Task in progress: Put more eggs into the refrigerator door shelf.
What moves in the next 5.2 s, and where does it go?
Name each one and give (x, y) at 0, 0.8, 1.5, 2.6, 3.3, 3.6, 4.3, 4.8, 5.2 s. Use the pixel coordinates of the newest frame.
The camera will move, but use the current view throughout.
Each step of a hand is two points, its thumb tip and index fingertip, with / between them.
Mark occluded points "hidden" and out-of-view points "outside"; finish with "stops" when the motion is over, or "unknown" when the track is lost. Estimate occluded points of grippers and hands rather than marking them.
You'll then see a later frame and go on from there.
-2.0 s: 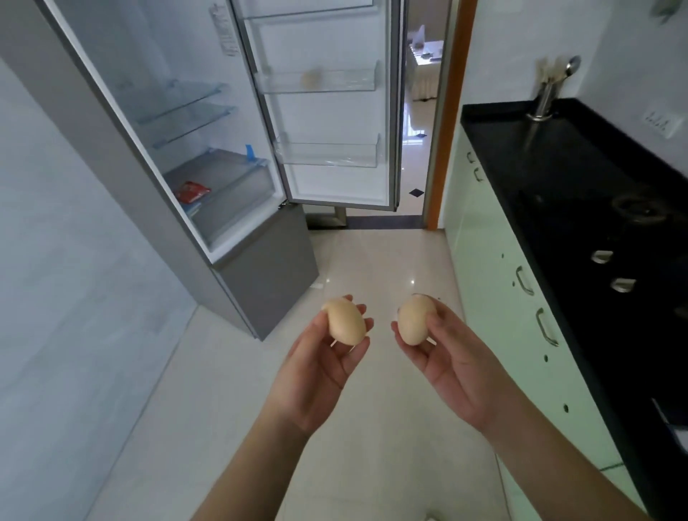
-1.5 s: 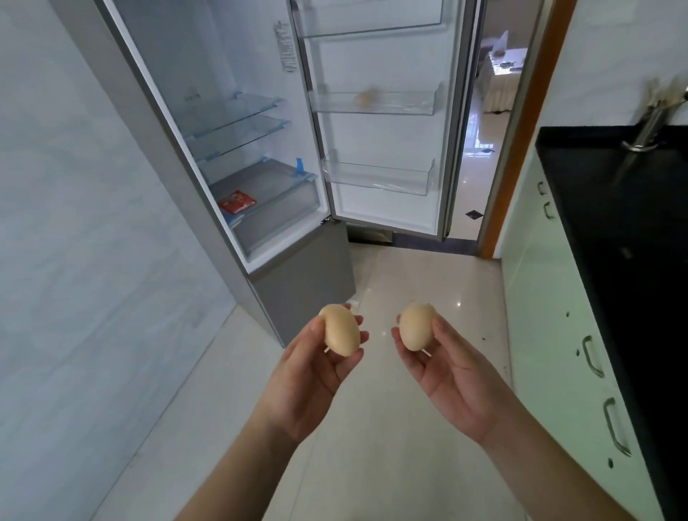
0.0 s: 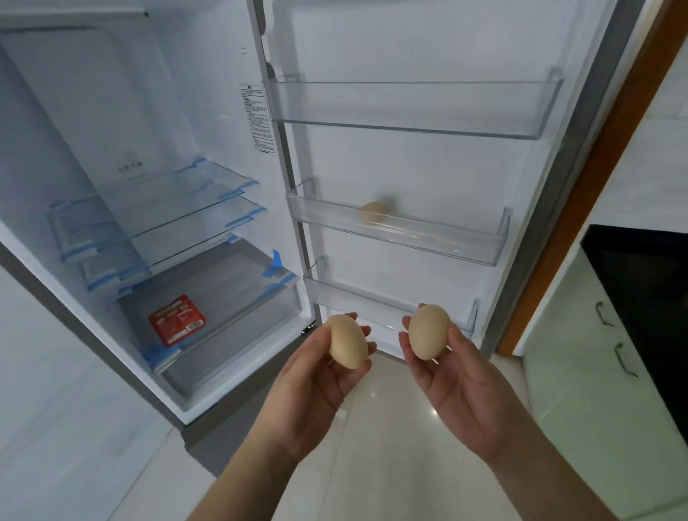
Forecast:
light brown egg: (347, 341) (338, 193) (383, 179) (396, 218) stops
light brown egg: (428, 332) (388, 199) (429, 180) (423, 222) (422, 227) stops
left hand: (333, 332)/(359, 320) (339, 186)/(351, 182) (387, 191)/(399, 171) (391, 218)/(410, 215) (390, 222)/(413, 216) (384, 224)/(409, 218) (379, 193)/(386, 181) (358, 208)/(359, 199) (357, 231)/(364, 211)
right hand: (449, 326)/(414, 310) (397, 185)/(396, 188) (431, 173)/(431, 170) (428, 228)/(413, 213) (425, 231)/(410, 216) (424, 227)/(410, 214) (410, 192)/(410, 184) (396, 205)/(409, 194) (390, 228)/(412, 215)

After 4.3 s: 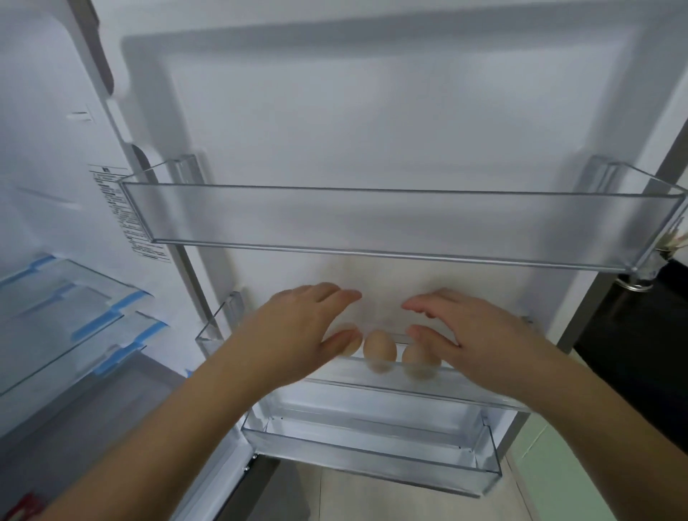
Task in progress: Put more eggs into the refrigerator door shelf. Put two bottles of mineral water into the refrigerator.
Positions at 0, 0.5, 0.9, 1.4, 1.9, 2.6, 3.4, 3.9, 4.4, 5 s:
left hand: (358, 330)/(356, 296) (329, 360)/(320, 327) (335, 401)/(333, 348) (482, 496)/(462, 417) outside unknown
right hand: (407, 325)/(396, 302) (394, 353)/(399, 318) (399, 405)/(417, 360) outside/(584, 469) unknown

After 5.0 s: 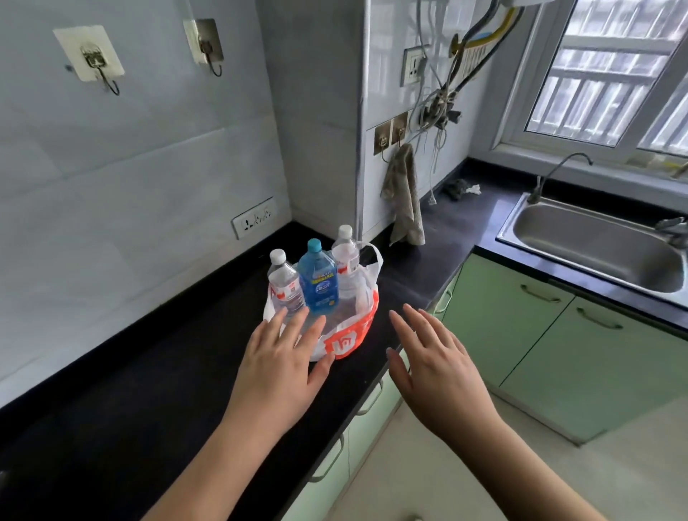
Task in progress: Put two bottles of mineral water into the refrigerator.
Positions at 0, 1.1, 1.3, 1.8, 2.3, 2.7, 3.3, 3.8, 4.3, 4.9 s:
clear water bottle with red and white label: (285, 290) (285, 290) (285, 290) (287, 290) (286, 287) (291, 286) (281, 277) (263, 264) (282, 256) (330, 280)
clear water bottle with red and white label: (345, 262) (345, 262) (345, 262) (348, 261) (347, 260) (349, 261) (354, 235) (366, 204) (374, 215) (365, 235)
left hand: (328, 352)/(316, 320) (310, 299)/(299, 294) (309, 302)/(298, 297) (302, 304)/(281, 304) (306, 289)/(276, 281) (311, 288)/(281, 279) (305, 287)/(275, 269) (289, 274)/(267, 266) (302, 254)/(283, 259) (342, 278)/(331, 291)
right hand: (390, 349)/(396, 314) (348, 286)/(348, 267) (349, 282)/(352, 266) (346, 274)/(354, 258) (335, 276)/(344, 260) (339, 275)/(347, 259) (345, 251)/(350, 235) (361, 213)/(360, 210) (377, 213)/(363, 224) (372, 234)/(353, 244)

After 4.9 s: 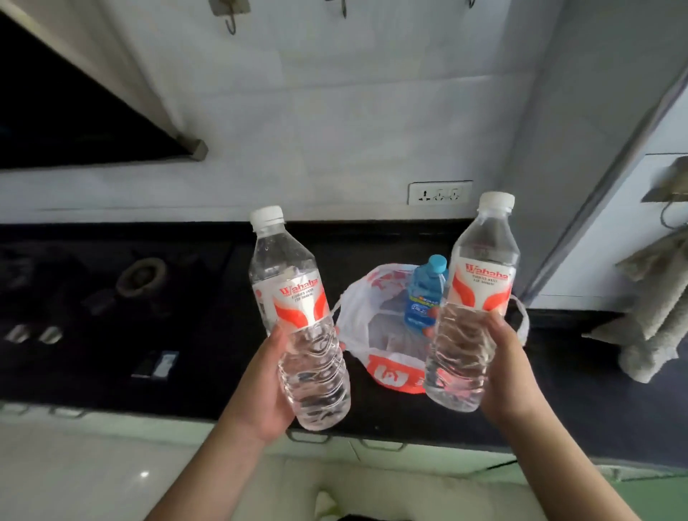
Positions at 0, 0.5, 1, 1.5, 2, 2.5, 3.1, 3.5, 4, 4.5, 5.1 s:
clear water bottle with red and white label: (300, 320) outside hidden hidden hidden hidden hidden hidden hidden hidden hidden
clear water bottle with red and white label: (474, 302) (246, 331) outside outside outside hidden hidden hidden hidden hidden hidden
left hand: (295, 331)/(337, 328) outside/(102, 421) unknown
right hand: (476, 309)/(449, 300) (246, 348)/(245, 331) outside outside outside unknown

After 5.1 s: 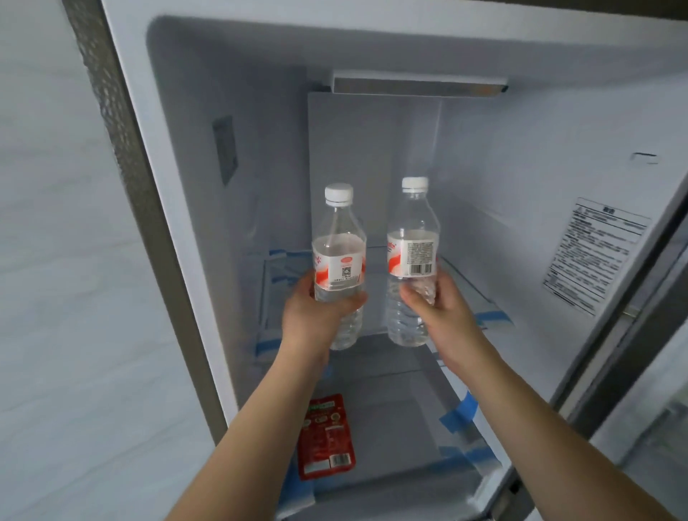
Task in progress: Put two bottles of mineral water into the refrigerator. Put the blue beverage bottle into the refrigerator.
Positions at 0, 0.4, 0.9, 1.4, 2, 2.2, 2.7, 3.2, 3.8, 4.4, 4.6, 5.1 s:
clear water bottle with red and white label: (340, 267) (343, 249) (341, 238) (339, 231) (341, 233) (341, 233) (341, 233) (341, 233) (341, 233) (341, 233) (341, 233) hidden
clear water bottle with red and white label: (412, 262) (394, 241) (382, 237) (380, 231) (381, 231) (381, 231) (381, 231) (381, 231) (381, 231) (381, 231) (381, 231) hidden
left hand: (363, 294)/(339, 273) (367, 268)/(346, 253) (360, 258)/(347, 246) (360, 251)/(341, 237) (343, 254)/(325, 242) (346, 275)/(322, 259) (347, 351)/(332, 325) (420, 454)/(401, 400) outside unknown
right hand: (398, 287)/(409, 261) (379, 263)/(396, 245) (366, 257)/(384, 242) (365, 251)/(385, 232) (384, 252)/(396, 238) (382, 265)/(390, 251) (374, 356)/(394, 318) (453, 475)/(476, 419) outside unknown

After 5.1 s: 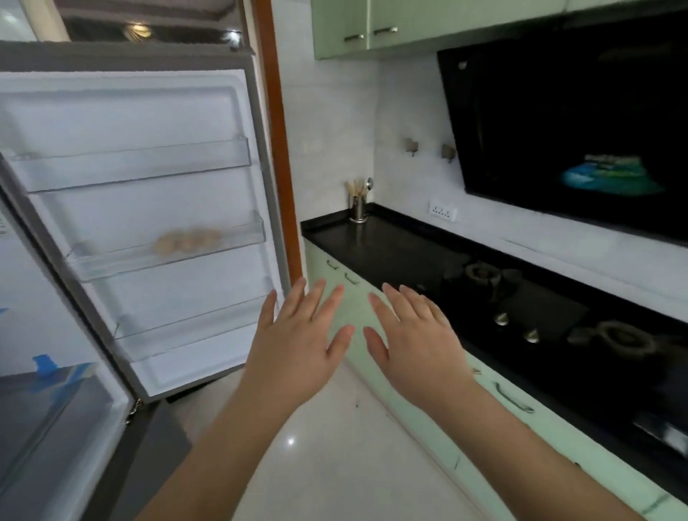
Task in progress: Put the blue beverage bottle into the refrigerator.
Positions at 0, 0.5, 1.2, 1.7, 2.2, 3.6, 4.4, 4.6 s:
left hand: (353, 317)/(342, 274) (663, 394)/(627, 337) outside outside unknown
right hand: (367, 324)/(380, 307) outside/(685, 362) outside outside unknown

